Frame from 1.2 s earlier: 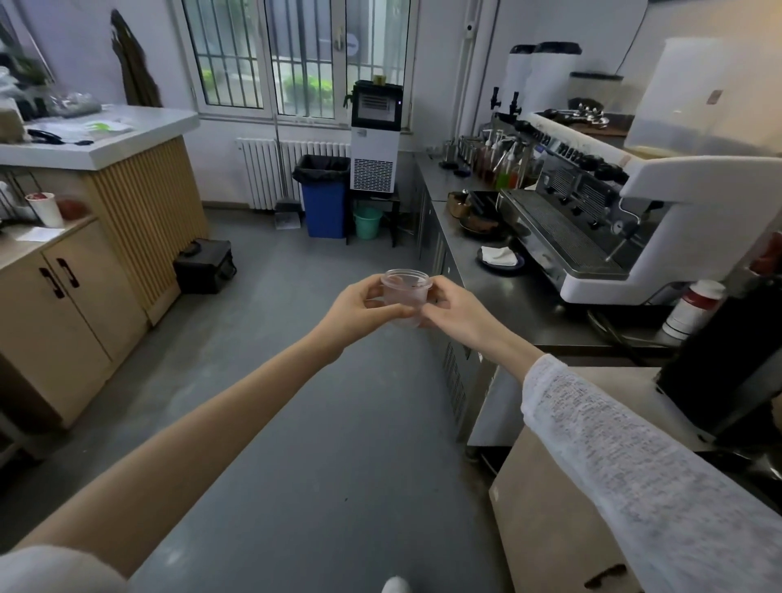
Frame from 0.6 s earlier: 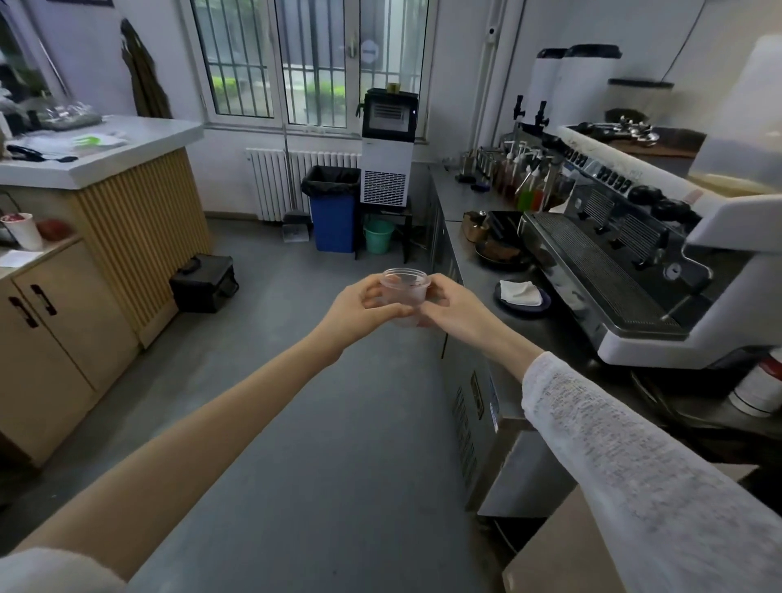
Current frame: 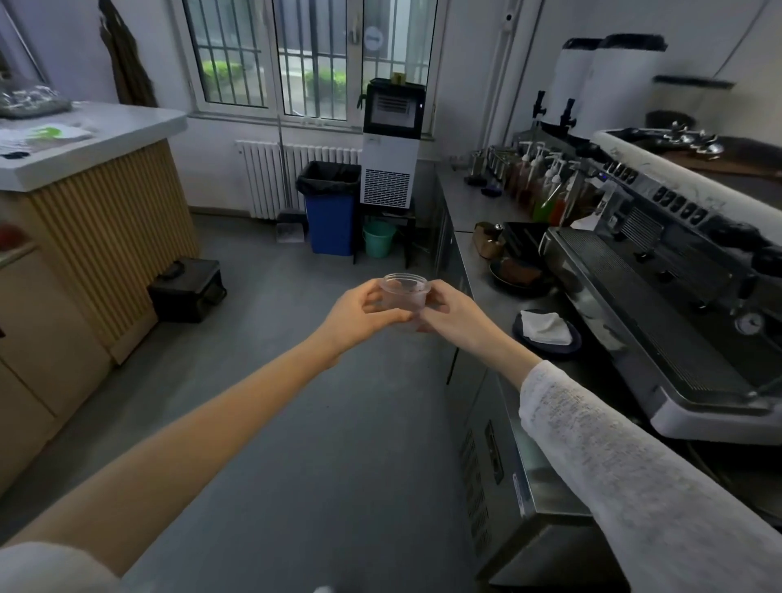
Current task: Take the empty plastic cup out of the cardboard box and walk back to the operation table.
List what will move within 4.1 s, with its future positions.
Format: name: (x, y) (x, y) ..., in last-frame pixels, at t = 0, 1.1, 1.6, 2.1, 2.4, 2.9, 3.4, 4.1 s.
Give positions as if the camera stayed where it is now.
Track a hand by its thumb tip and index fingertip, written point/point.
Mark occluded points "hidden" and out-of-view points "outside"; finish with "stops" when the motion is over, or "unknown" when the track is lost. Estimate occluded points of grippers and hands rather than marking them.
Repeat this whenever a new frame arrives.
clear plastic cup: (404, 300) (404, 192) (429, 168) (431, 158) (428, 150) (432, 141) (445, 138) (496, 133)
left hand: (409, 312)/(403, 283) (405, 197)/(404, 183) (432, 170)/(429, 159) (433, 160)/(431, 152) (429, 152)/(427, 143) (432, 143)/(432, 135) (446, 139)/(447, 132) (495, 136)/(498, 130)
right hand: (417, 310)/(411, 295) (412, 200)/(409, 193) (435, 174)/(433, 166) (436, 163)/(433, 157) (433, 154)/(431, 147) (437, 146)/(435, 140) (451, 142)/(450, 139) (497, 138)/(497, 133)

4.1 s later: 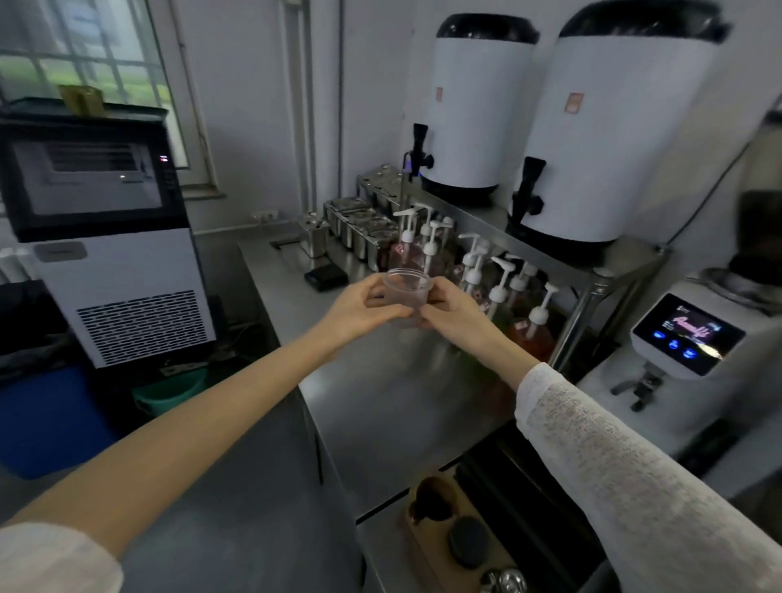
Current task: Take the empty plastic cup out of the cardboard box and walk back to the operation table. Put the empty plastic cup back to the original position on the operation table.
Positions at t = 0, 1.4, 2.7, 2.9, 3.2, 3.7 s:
clear plastic cup: (407, 296) (506, 294) (486, 382) (486, 387) stops
left hand: (411, 312)/(406, 281) (499, 299)/(511, 283) (480, 385)/(490, 379) (476, 391)/(488, 385) (476, 397)/(489, 389) (476, 402)/(488, 391)
right hand: (415, 308)/(410, 293) (508, 303)/(515, 296) (487, 386)/(492, 388) (481, 386)/(490, 393) (480, 387)/(492, 392) (478, 390)/(496, 399)

